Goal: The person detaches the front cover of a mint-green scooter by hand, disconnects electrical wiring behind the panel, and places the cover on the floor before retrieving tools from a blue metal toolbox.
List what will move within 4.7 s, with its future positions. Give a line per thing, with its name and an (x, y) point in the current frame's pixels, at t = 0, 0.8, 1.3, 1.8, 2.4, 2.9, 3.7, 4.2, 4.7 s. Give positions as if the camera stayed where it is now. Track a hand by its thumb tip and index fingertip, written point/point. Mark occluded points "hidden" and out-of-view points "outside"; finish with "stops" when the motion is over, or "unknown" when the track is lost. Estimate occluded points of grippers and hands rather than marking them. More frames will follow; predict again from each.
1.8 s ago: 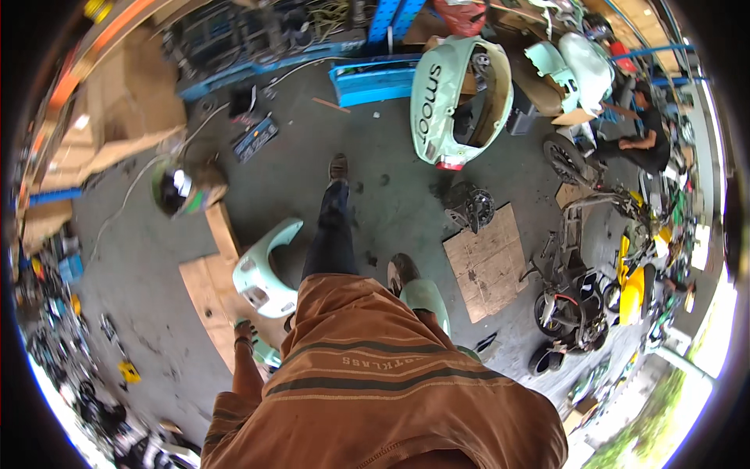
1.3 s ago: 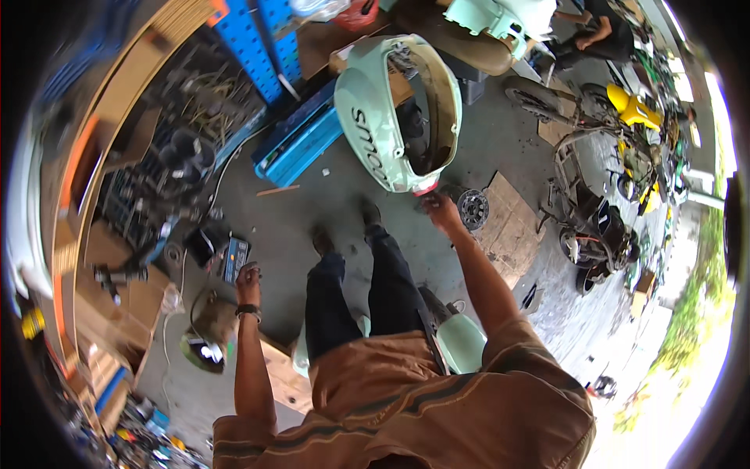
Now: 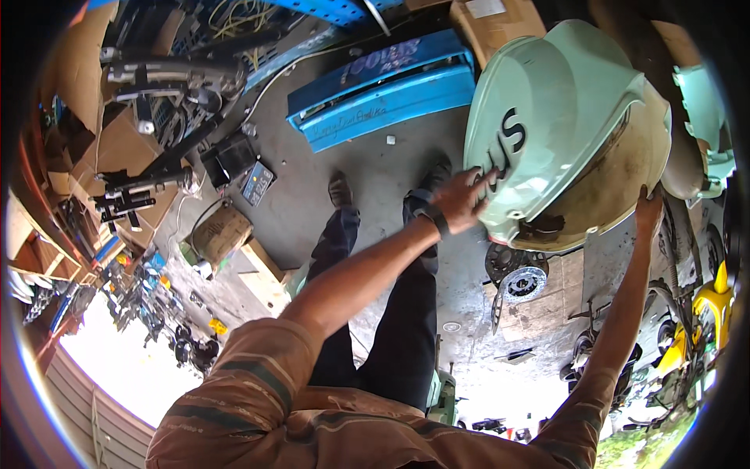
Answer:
mint-green scooter body shell with smoot logo: (562, 138) (522, 143) stops
blue metal cantilever toolbox: (381, 91) (379, 99) (373, 107) (338, 124) (351, 151) (362, 153) (349, 136) (363, 139) (351, 137)
left hand: (484, 201)/(489, 170) (341, 121)/(330, 104) (324, 126)/(319, 112) (306, 169)/(300, 161) (322, 217)/(326, 203) (319, 192)/(317, 176) (261, 72)/(268, 53) (268, 68)/(277, 51) (265, 80)/(264, 61)
right hand: (643, 184)/(653, 178) (427, 119)/(444, 118) (408, 112)/(412, 118) (369, 143)/(373, 144) (394, 182)/(394, 179) (403, 214)/(404, 215) (382, 257)/(382, 257) (368, 181)/(369, 178) (367, 236)/(369, 229)

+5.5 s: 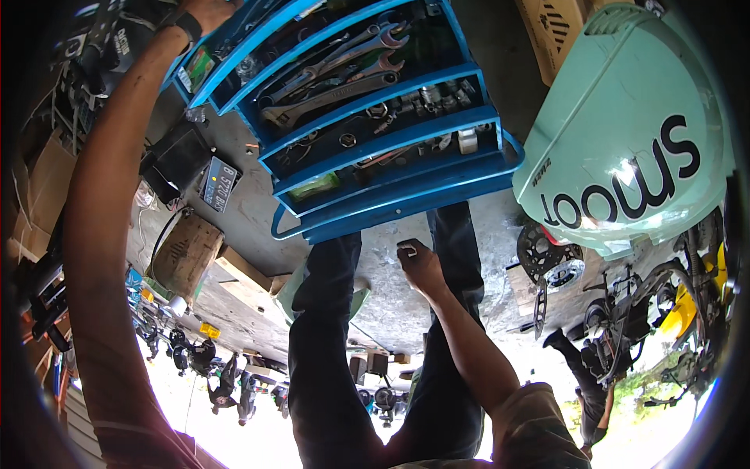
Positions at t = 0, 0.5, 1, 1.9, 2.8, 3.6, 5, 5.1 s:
blue metal cantilever toolbox: (366, 103) (361, 103) (357, 106) (357, 118) (312, 81) stops
dark-handled pliers: hidden hidden hidden (286, 135) (436, 343) (319, 326) (293, 334) (291, 325)
left hand: outside outside outside (294, 129)/(291, 102) (439, 349)/(438, 339) (466, 365)/(466, 356) (326, 278)/(330, 278) (328, 287)/(334, 285)
right hand: (400, 251)/(400, 246) (397, 249)/(396, 244) (395, 249)/(394, 245) (416, 192)/(413, 175) (381, 274)/(385, 260) (320, 325)/(323, 319) (295, 338)/(295, 330) (298, 330)/(297, 322)

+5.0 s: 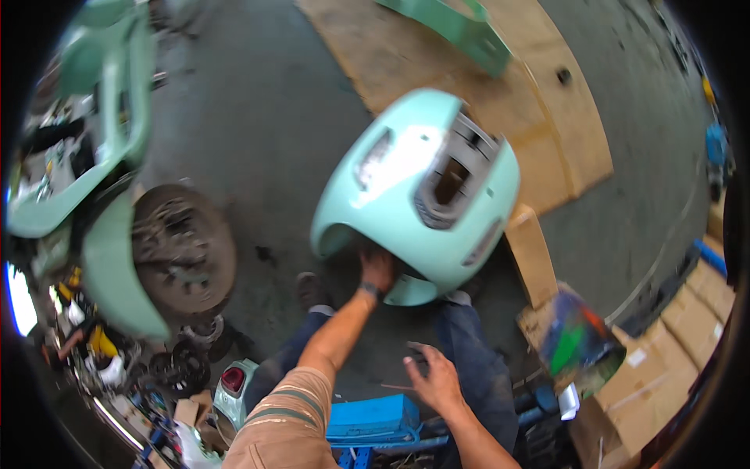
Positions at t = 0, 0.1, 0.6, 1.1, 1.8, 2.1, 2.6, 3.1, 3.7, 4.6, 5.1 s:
dark-handled pliers: (418, 355) (415, 365) (190, 434) (69, 379) hidden hidden hidden hidden hidden hidden hidden
left hand: (396, 264)/(392, 250) (381, 300)/(373, 293) (176, 413)/(176, 406) unknown
right hand: (410, 362)/(416, 347) (399, 369)/(407, 358) (197, 463)/(189, 424) (88, 392)/(80, 371) unknown

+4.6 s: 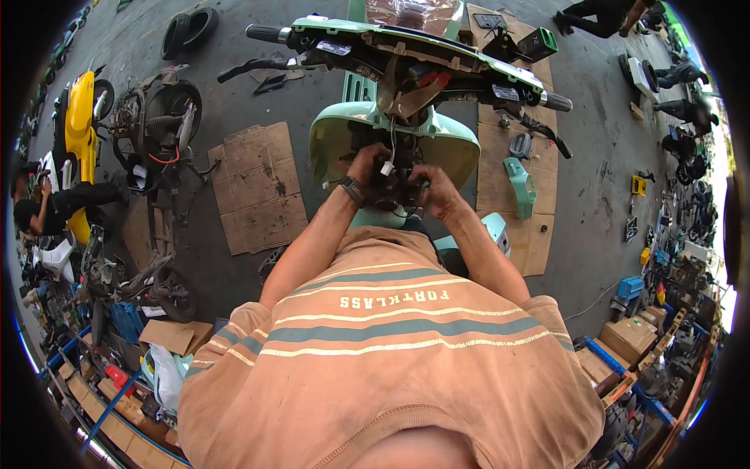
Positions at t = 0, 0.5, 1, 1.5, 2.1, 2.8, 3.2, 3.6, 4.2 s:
dark-handled pliers: (420, 190) (424, 195) (435, 194) (421, 190) (429, 186) (415, 173) (415, 176) (418, 178) (419, 170)
left hand: (385, 149)/(392, 159) (395, 174)/(392, 168) (387, 145)/(393, 148) (384, 143)/(387, 147) (390, 140)/(392, 146) (382, 142)/(382, 150) stops
right hand: (412, 175)/(406, 174) (425, 210)/(416, 195) (432, 207)/(423, 186) (414, 181)/(407, 179) (422, 177)/(425, 179) (408, 184)/(401, 175) (402, 182)/(405, 178) (403, 182)/(406, 180) (414, 182)/(410, 179)

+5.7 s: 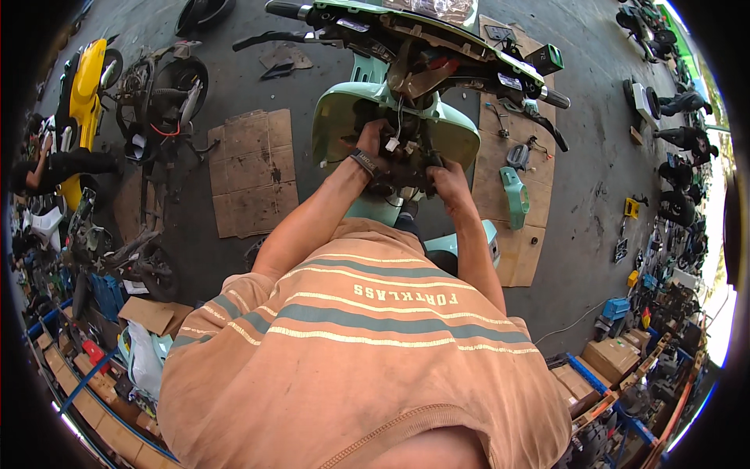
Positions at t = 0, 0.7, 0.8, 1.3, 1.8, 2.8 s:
dark-handled pliers: (432, 162) (435, 157) (432, 158) (420, 163) (418, 159) (422, 175)
left hand: (391, 123)/(394, 129) (390, 128)/(392, 136) (386, 130)/(389, 136) (382, 128)/(379, 137) (382, 130)/(380, 138) (401, 150)/(408, 160)
right hand: (427, 169)/(421, 163) (418, 176)/(427, 162) (417, 174)/(425, 160) (410, 167)/(407, 159) (414, 168)/(411, 162) (416, 163)/(409, 163)

